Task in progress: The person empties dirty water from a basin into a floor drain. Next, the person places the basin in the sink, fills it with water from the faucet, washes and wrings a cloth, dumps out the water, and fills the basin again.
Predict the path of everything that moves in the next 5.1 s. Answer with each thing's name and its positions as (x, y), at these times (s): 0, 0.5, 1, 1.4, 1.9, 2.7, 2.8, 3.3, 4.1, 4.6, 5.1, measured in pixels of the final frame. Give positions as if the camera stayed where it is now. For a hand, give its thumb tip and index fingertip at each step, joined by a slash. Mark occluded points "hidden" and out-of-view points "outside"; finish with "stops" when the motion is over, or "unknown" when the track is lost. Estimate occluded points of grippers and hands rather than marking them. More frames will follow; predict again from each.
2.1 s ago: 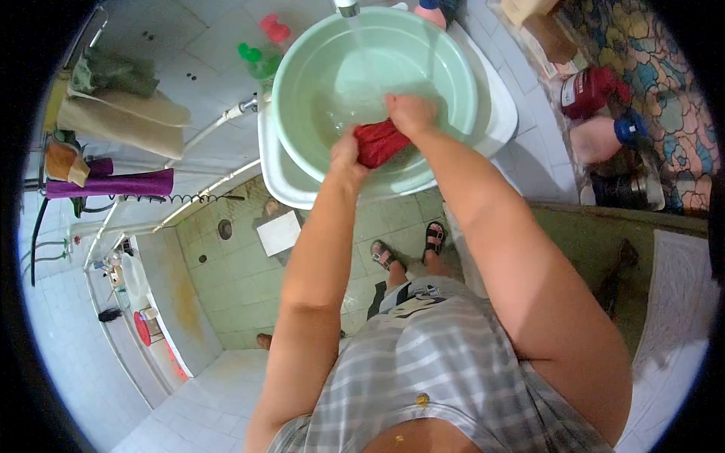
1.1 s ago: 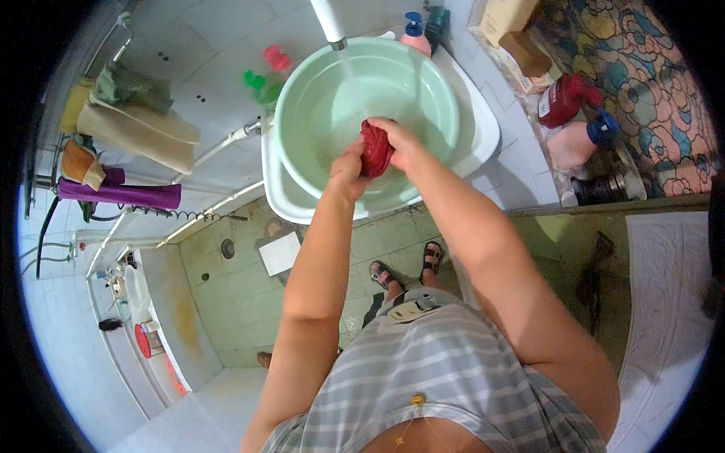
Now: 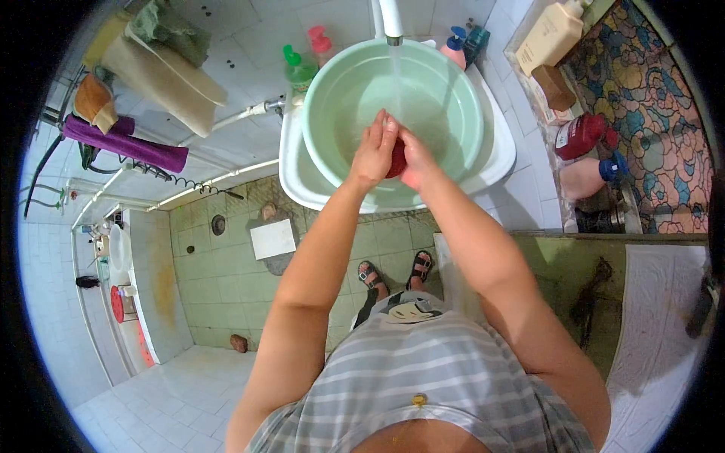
light green plastic basin: (393, 122) (393, 122) (393, 122) (393, 122) (403, 123) (465, 97) (466, 93) (415, 124) (359, 167) (353, 164) (376, 123)
red cloth: (397, 159) (364, 125) (354, 132) (330, 135) (302, 138) (393, 156) (396, 158) (294, 165) (252, 176) (251, 184) (275, 147)
left hand: (391, 125)/(378, 110) (340, 121)/(391, 122) (384, 139)/(380, 135) (369, 143)/(356, 139) (329, 144)/(328, 144) (414, 168)/(415, 170) (419, 172)/(420, 172) (318, 174)/(326, 170) (280, 194)/(267, 186) (278, 198)/(266, 190) (303, 157)/(289, 150)
right hand: (394, 122)/(378, 120) (369, 92)/(350, 85) (345, 118)/(341, 122) (336, 109)/(342, 108) (481, 111)/(493, 96) outside outside outside (394, 54)/(410, 45) (417, 67)/(426, 52) (455, 97)/(455, 85)

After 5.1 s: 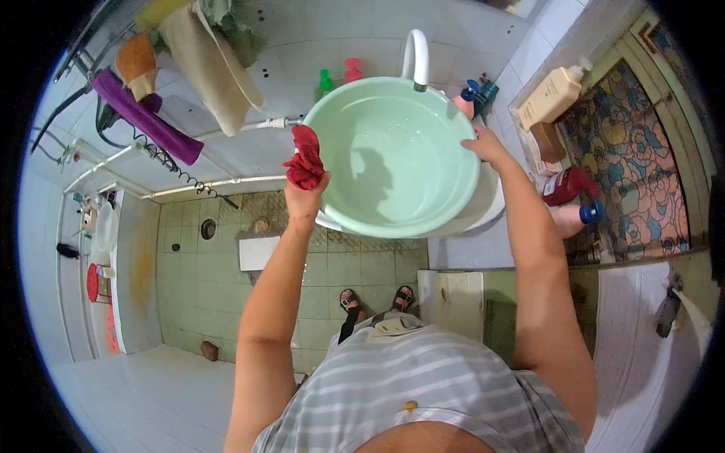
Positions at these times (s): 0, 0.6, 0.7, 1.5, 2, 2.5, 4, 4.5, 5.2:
light green plastic basin: (391, 156) (487, 138) (498, 126) (390, 183) (390, 178) (388, 182) (396, 192) (396, 195) (401, 203)
red cloth: (304, 160) (315, 188) (300, 193) (355, 179) (357, 162) (341, 181) (389, 258) stops
left hand: (329, 173)/(315, 165) (350, 186)/(342, 181) (341, 184)/(333, 180) (334, 208)/(324, 193) (339, 208)/(324, 191) (337, 206)/(322, 193) (319, 206)/(307, 189) (319, 211)/(306, 189) (321, 218)/(311, 197)
right hand: (463, 143)/(464, 133) (441, 57)/(439, 51) (444, 55)/(443, 47) (455, 122)/(457, 115) (451, 107)/(444, 90) (449, 129)/(459, 137) (473, 174)/(482, 166) (475, 176)/(482, 173) (478, 185)/(484, 181)

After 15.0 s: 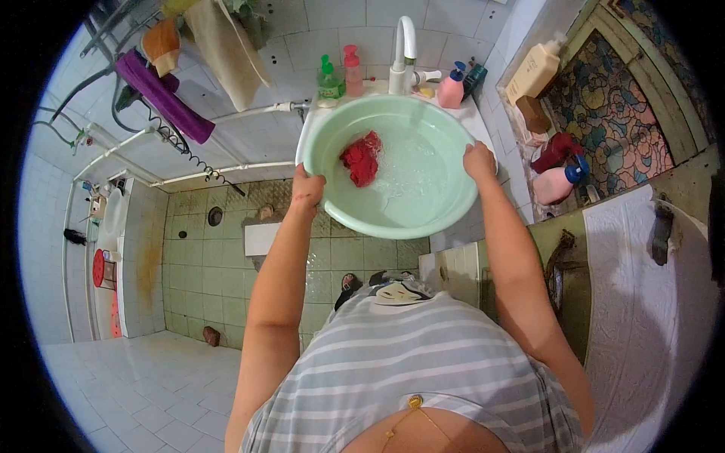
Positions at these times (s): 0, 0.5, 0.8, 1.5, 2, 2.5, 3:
right hand: (469, 147)/(474, 150) (467, 143)/(474, 142) (463, 131)/(469, 132) (441, 65)/(444, 80) (441, 57)/(436, 73) (436, 49)/(438, 67) (439, 55)/(436, 72)

